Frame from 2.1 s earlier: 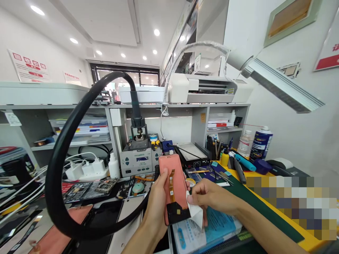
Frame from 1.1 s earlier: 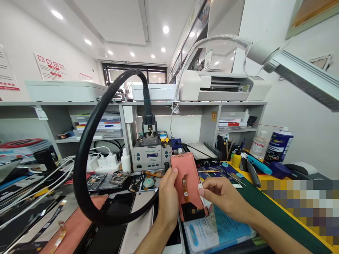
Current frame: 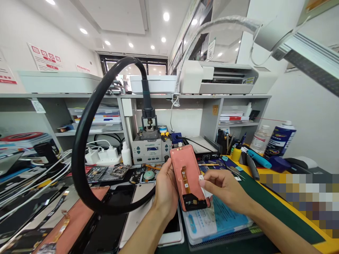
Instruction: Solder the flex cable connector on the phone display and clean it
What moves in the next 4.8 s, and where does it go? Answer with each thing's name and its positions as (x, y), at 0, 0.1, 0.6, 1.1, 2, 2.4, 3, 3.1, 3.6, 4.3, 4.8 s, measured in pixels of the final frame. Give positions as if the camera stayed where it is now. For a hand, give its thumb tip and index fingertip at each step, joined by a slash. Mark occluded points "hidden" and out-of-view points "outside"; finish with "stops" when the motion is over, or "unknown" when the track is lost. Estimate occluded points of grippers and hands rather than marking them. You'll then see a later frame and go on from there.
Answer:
copper-backed phone display with flex cable: (189, 177) (189, 178) (189, 177) (187, 181) (182, 180) (182, 179) (186, 179) (188, 182) (189, 181) (187, 180) (189, 181)
white cleaning wipe: (205, 186) (205, 187) (207, 188) (206, 194) (200, 195) (200, 191) (202, 182) (203, 179) (203, 179) (205, 188) (211, 181)
left hand: (174, 157)/(185, 157) (175, 157)/(185, 158) (172, 157)/(199, 165) (170, 159)/(195, 167) (172, 157)/(190, 163) (174, 159)/(189, 163) (179, 159)/(192, 164) (181, 160)/(193, 165) (182, 161)/(193, 165) (181, 159)/(191, 162) (182, 160)/(192, 162)
right hand: (200, 182)/(204, 192) (200, 183)/(203, 192) (199, 185)/(205, 197) (196, 183)/(207, 201) (196, 189)/(210, 197) (196, 186)/(208, 193) (198, 175)/(211, 187) (199, 172)/(209, 185) (201, 175)/(213, 187) (202, 181)/(216, 191) (208, 168)/(218, 182)

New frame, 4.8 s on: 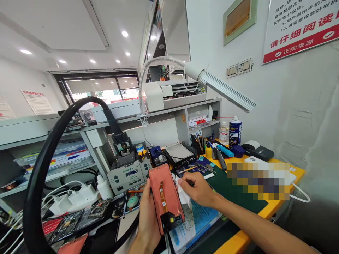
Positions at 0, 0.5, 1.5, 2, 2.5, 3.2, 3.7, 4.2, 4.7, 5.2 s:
white cleaning wipe: (183, 191) (183, 189) (183, 192) (184, 193) (184, 192) (184, 195) (180, 196) (179, 195) (178, 208) (179, 200)
left hand: (156, 180)/(167, 177) (158, 180)/(172, 180) (154, 179)/(175, 182) (154, 180)/(174, 182) (157, 179)/(174, 183) (158, 179)/(169, 185) (157, 180)/(167, 186) (155, 181)/(166, 183) stops
right hand: (179, 180)/(189, 189) (178, 180)/(188, 190) (179, 182)/(185, 194) (179, 182)/(187, 193) (178, 183)/(187, 194) (179, 181)/(190, 190) (174, 188)/(183, 192) (173, 188)/(174, 192) (172, 205)/(174, 206) (172, 194)/(175, 194)

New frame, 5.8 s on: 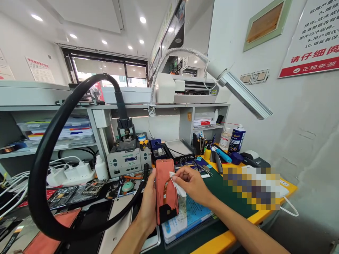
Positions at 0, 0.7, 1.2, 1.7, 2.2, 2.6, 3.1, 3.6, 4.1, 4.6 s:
copper-backed phone display with flex cable: (167, 190) (166, 189) (172, 186) (173, 181) (174, 177) (174, 181) (168, 188) stops
white cleaning wipe: (178, 185) (179, 184) (181, 185) (182, 187) (182, 187) (182, 184) (182, 177) stops
left hand: (159, 169)/(173, 172) (161, 170)/(175, 177) (174, 178)/(176, 173) (177, 180)/(178, 173) (178, 181)/(178, 173) (176, 179)/(177, 173) (166, 172)/(176, 180) (166, 171)/(181, 179) stops
right hand: (173, 177)/(175, 178) (175, 176)/(177, 177) (176, 172)/(179, 174) (177, 172)/(181, 175) (176, 173)/(182, 176) (177, 170)/(180, 174) (180, 167)/(181, 169) (180, 166)/(182, 173) stops

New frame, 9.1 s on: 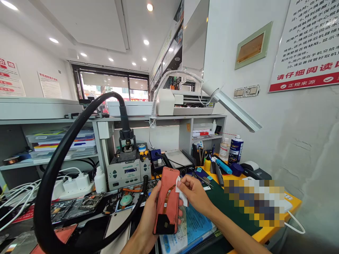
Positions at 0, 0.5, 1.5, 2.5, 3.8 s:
copper-backed phone display with flex cable: (168, 200) (168, 201) (169, 201) (166, 182) (171, 180)
white cleaning wipe: (181, 192) (181, 192) (183, 188) (189, 181) (189, 186)
left hand: (164, 180)/(180, 189) (164, 180)/(180, 190) (165, 180)/(181, 193) (154, 181)/(158, 178) outside
right hand: (177, 182)/(181, 189) (177, 182)/(181, 189) (180, 177)/(180, 185) (186, 171)/(186, 177) (183, 182)/(187, 185)

